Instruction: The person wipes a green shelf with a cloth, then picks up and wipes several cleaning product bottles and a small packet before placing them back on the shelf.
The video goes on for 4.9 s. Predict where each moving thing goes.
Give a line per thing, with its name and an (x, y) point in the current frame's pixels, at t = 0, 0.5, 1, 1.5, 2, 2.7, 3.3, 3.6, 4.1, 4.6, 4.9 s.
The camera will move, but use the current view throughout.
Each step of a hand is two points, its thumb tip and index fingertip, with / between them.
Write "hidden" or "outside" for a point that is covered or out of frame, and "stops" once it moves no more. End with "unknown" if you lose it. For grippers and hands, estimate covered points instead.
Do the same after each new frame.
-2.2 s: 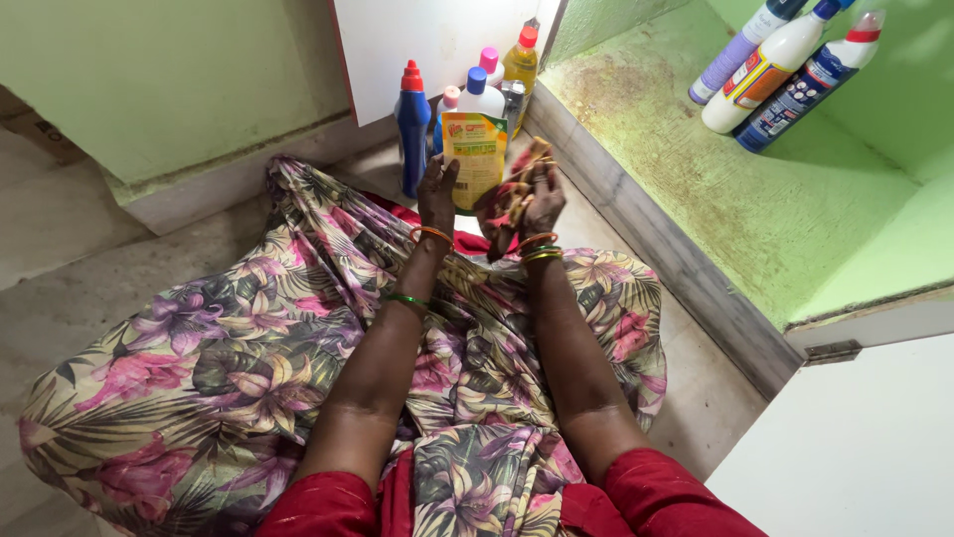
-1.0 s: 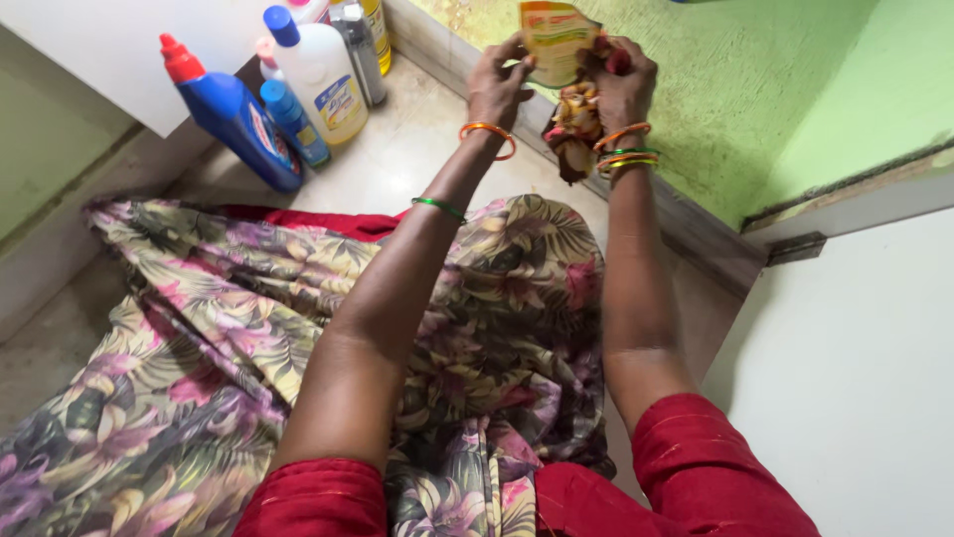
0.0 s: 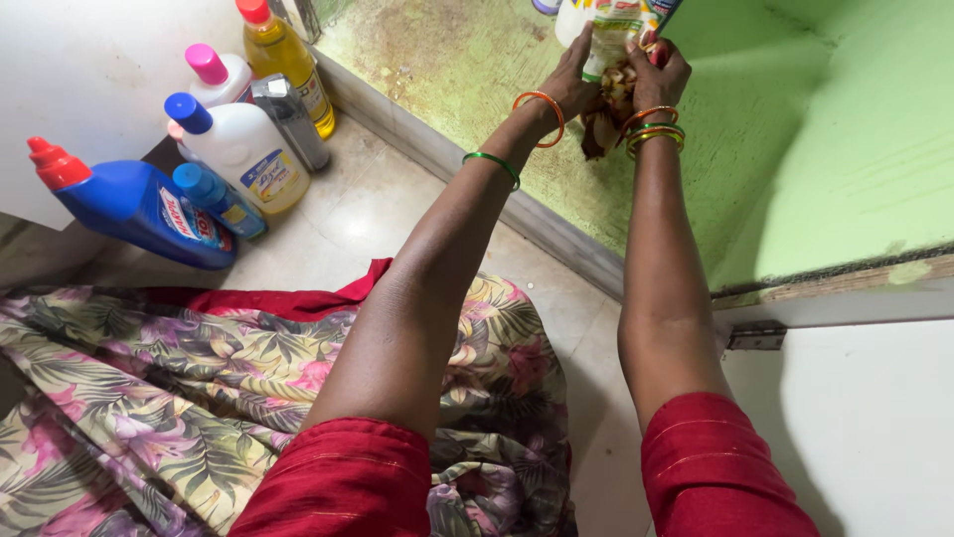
yellow and green refill packet: (614, 33) (573, 32) stops
red and yellow patterned cloth: (610, 107) (588, 124) (566, 133) (492, 186) (279, 212) (295, 283) (207, 251) (292, 236) (305, 237) (301, 239) (330, 246)
blue toilet cleaner bottle with red cap: (142, 209) (142, 209) (142, 209) (142, 209) (142, 209) (165, 227) (303, 262) (314, 269) (302, 250) (301, 260) (310, 267)
left hand: (600, 86)/(590, 13) (571, 128)/(588, 75) (563, 163)/(560, 120) (489, 204)/(481, 161) (245, 190)/(235, 180) (166, 243)/(58, 221) (279, 252)/(270, 230) (292, 282)/(259, 228) (275, 265)/(248, 218) (272, 273)/(265, 230) (316, 271)/(279, 251)
right hand: (631, 40)/(643, 52) (605, 73)/(650, 63) (572, 95)/(593, 74) (493, 144)/(501, 126) (237, 179)/(226, 161) (283, 258)/(284, 245) (219, 267)/(211, 220) (268, 216)/(264, 190) (290, 221)/(296, 190) (299, 205)/(278, 190) (301, 204)/(286, 208)

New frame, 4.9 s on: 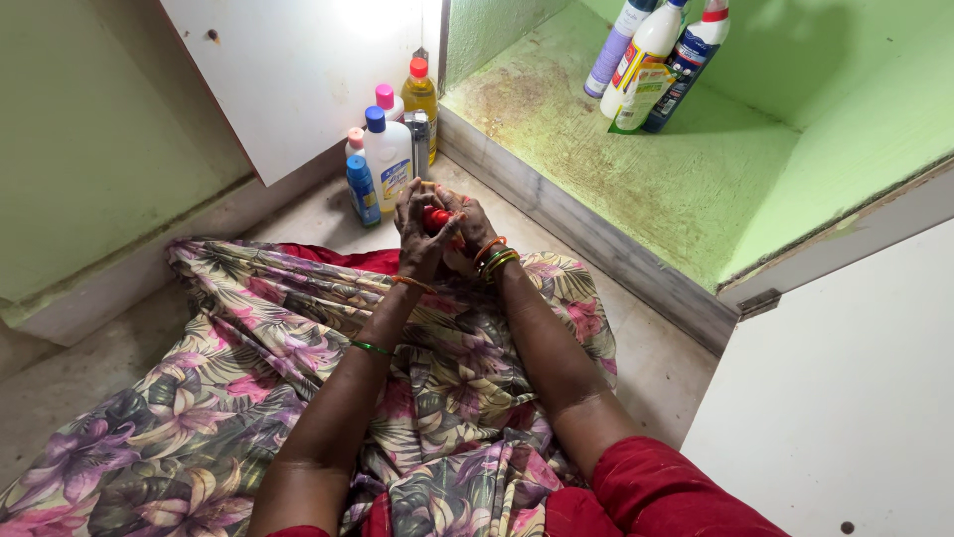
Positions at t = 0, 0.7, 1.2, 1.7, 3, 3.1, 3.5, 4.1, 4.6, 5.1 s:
red and yellow patterned cloth: (452, 224) (453, 221) (443, 245) (467, 237) (450, 251) (448, 256) (459, 230) (417, 208) (406, 192) (416, 193)
blue toilet cleaner bottle with red cap: (437, 234) (434, 230) (416, 229) (421, 223) (416, 190) (424, 190) (428, 197) (406, 212) (409, 220) (413, 217)
left hand: (460, 221)/(439, 204) (459, 218)/(427, 199) (428, 208)/(406, 204) (409, 193)/(398, 184) (414, 189)/(372, 161) (426, 202)/(395, 173) (430, 219)/(417, 183) (389, 200)/(399, 184) (384, 192)/(398, 183) (387, 192)/(400, 185)
right hand: (443, 188)/(426, 193) (449, 197)/(443, 204) (432, 207)/(418, 208) (456, 197)/(440, 199) (446, 212)/(423, 209) (450, 209)/(425, 205) (468, 191)/(449, 191) (411, 191)/(416, 161) (403, 208)/(407, 175) (419, 199)/(427, 173)

